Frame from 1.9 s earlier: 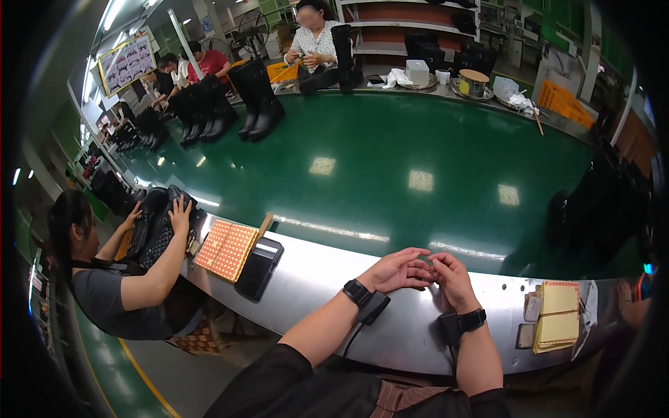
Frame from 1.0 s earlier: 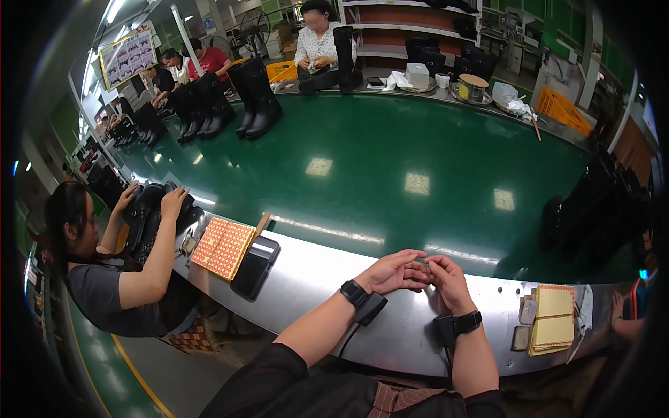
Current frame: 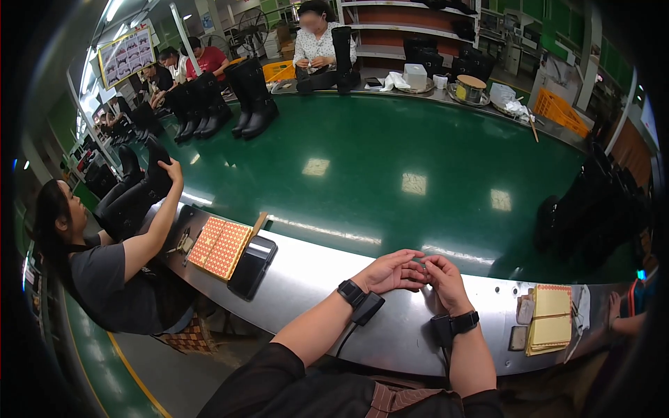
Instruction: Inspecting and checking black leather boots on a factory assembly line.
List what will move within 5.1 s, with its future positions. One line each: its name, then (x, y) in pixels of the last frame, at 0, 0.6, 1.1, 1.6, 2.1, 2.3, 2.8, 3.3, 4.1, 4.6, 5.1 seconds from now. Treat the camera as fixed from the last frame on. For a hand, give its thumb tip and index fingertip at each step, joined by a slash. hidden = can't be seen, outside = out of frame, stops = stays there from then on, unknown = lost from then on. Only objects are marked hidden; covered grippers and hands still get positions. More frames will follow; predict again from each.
left hand: (410, 254)/(423, 256) (411, 254)/(424, 256) (409, 254)/(422, 257) (409, 254)/(421, 257) (407, 253)/(420, 256) (412, 257)/(425, 259) (406, 253)/(419, 256) (407, 254)/(420, 257) (398, 250)/(412, 254) (406, 251)/(420, 255) (414, 255)/(427, 259)
right hand: (428, 263)/(422, 261) (429, 263)/(423, 261) (427, 263)/(421, 262) (424, 264)/(420, 264) (423, 263)/(418, 261) (428, 266)/(423, 264) (420, 262)/(415, 260) (420, 263)/(415, 263) (407, 257)/(401, 255) (421, 260)/(416, 260) (431, 263)/(426, 262)

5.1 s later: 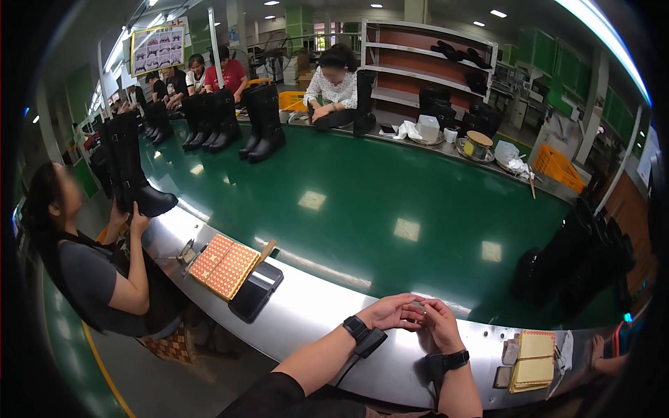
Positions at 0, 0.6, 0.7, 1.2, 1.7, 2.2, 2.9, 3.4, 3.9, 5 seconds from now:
left hand: (412, 297)/(424, 302) (418, 303)/(423, 305) (419, 304)/(423, 306) (417, 301)/(423, 303) (416, 297)/(421, 299) (422, 303)/(428, 302) (415, 301)/(421, 299) (409, 301)/(415, 298) (398, 311)/(402, 307) unknown
right hand: (427, 306)/(422, 304) (436, 307)/(431, 304) (437, 306)/(431, 303) (434, 304)/(429, 302) (435, 301)/(430, 297) (439, 296)/(436, 291) (431, 298)/(427, 295) (434, 300)/(429, 296) (430, 297)/(426, 293) (435, 329)/(431, 327)

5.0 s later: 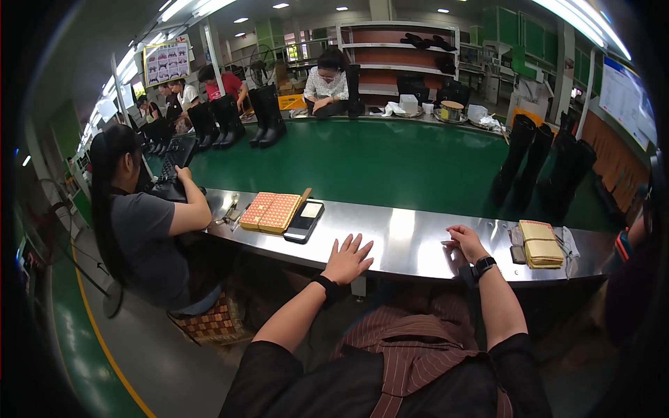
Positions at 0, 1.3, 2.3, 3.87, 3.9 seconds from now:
right hand: (450, 230)/(447, 231) (449, 239)/(445, 240) (442, 219)/(437, 220) stops

